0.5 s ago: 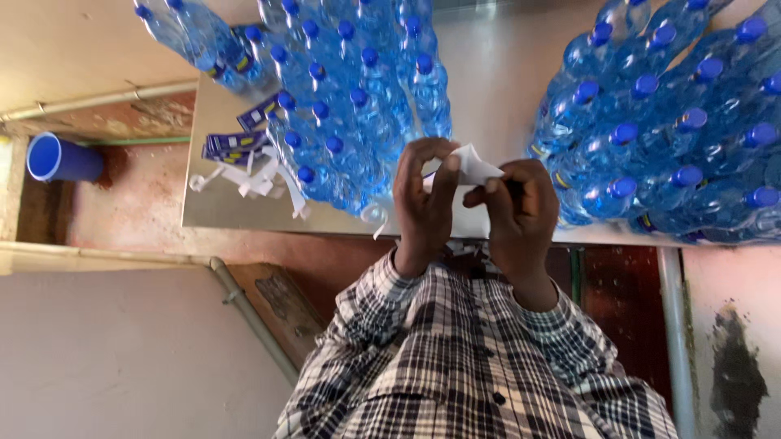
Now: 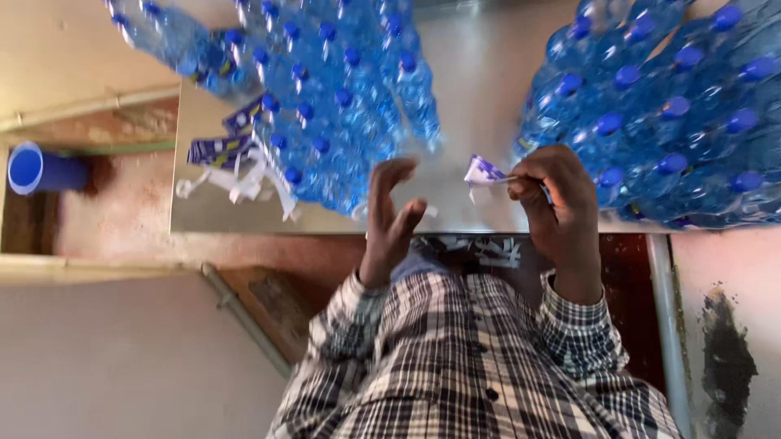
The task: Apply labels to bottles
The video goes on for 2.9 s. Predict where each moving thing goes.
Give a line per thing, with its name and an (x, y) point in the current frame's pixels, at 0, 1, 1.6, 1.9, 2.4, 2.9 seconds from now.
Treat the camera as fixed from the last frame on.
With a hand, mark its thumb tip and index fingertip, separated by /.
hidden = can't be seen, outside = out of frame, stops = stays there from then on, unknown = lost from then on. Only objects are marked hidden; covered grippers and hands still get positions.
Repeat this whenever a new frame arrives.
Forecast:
purple bottle label with white back: (486, 173) (440, 161) (363, 155) (405, 169) (367, 167) (479, 204)
white backing paper strip: hidden (498, 159) (469, 184) (444, 200) (409, 256) hidden
left hand: (430, 210)/(420, 179) (401, 170)/(414, 168) (320, 162)/(328, 155) (370, 165)/(380, 162) (327, 169)/(336, 163) (448, 243)/(454, 235)
right hand: (520, 178)/(518, 181) (531, 162)/(514, 168) (527, 195)/(531, 190) (431, 218)/(440, 178) (447, 268)/(449, 250) (481, 191)/(469, 168)

